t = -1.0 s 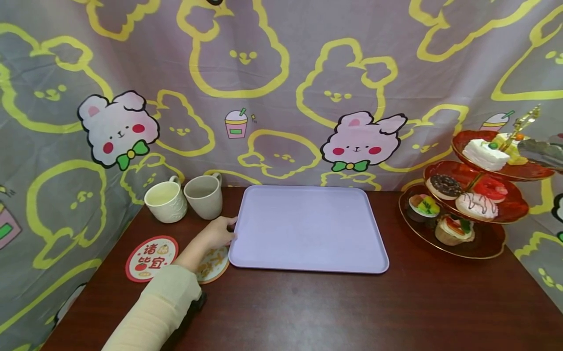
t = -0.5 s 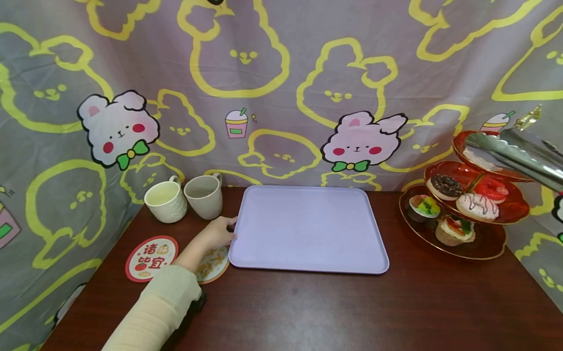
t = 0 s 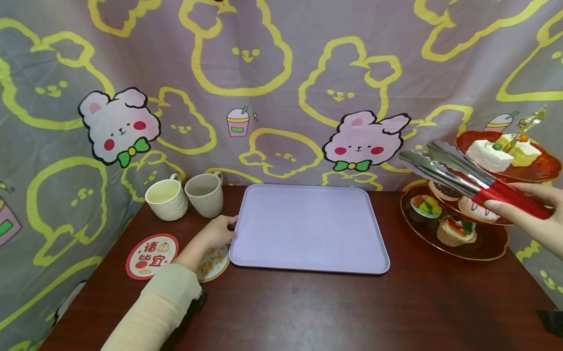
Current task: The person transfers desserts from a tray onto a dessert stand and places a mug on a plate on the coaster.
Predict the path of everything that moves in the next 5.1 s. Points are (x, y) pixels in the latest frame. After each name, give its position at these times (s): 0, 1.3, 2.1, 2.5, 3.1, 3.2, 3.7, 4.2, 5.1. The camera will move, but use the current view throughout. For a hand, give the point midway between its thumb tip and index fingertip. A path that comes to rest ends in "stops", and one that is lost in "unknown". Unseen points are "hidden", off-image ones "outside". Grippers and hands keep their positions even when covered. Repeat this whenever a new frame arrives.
round coaster with orange rim and lettering: (209, 262) (209, 262) (209, 262) (209, 262) (209, 262) (209, 262) (209, 262) (209, 262) (205, 275)
left hand: (236, 226) (236, 227) (236, 227) (236, 227) (237, 228) (237, 227) (228, 228) (211, 241) (204, 261)

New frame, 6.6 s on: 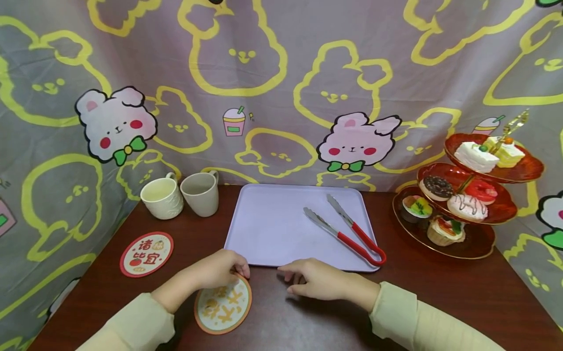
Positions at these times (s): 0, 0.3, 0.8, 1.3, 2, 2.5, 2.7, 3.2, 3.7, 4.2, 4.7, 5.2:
round coaster with orange rim and lettering: (223, 303) (235, 304) (259, 310) (270, 312) (295, 310) (314, 311) (320, 312) (338, 315) (354, 316) (373, 318) (383, 314) (400, 311)
left hand: (241, 282) (253, 285) (272, 282) (271, 284) (259, 277) (240, 243) (228, 230) (203, 203) (192, 198) (194, 195) (197, 191) (197, 187)
right hand: (282, 282) (279, 285) (276, 295) (286, 294) (311, 295) (330, 298) (337, 299) (355, 303) (374, 307) (396, 312) (407, 307) (416, 298)

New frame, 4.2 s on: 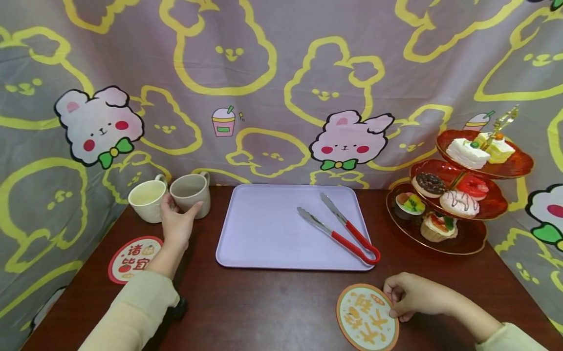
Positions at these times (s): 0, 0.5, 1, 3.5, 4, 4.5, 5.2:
round coaster with orange rim and lettering: (368, 318) (378, 313) (394, 310) hidden (471, 292) stops
grey-beige mug: (191, 196) (190, 196) (191, 195) (203, 192) (208, 195) (214, 197) (233, 207)
left hand: (185, 197) (188, 193) (188, 189) (202, 188) (206, 189) (212, 191) (231, 203)
right hand: (391, 311) (401, 305) (411, 296) unknown

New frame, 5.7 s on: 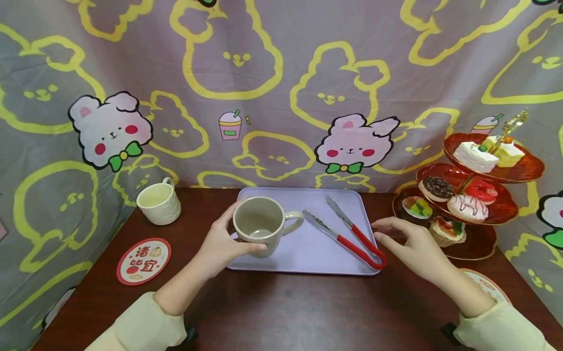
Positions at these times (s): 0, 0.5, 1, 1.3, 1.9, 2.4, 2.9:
grey-beige mug: (259, 225) (276, 242) (288, 250) (293, 253) (303, 259) (306, 255) (312, 252)
left hand: (258, 223) (275, 238) (287, 246) (292, 249) (301, 257) (303, 251) (307, 249)
right hand: (374, 232) (345, 233) (324, 239) (321, 248) (325, 258) (334, 256) (341, 254)

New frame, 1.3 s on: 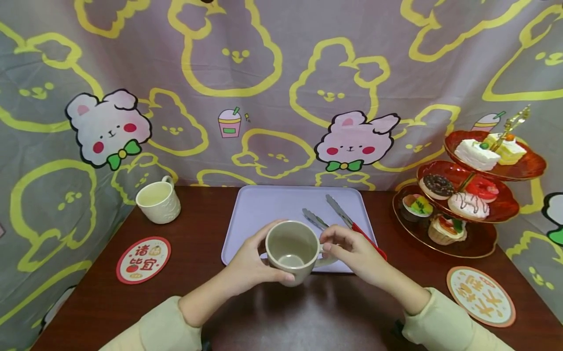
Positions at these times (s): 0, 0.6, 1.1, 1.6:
grey-beige mug: (293, 252) (303, 258) (306, 254) (312, 251)
left hand: (292, 248) (301, 256) (303, 250) (306, 248)
right hand: (321, 247) (325, 257) (334, 255) (340, 252)

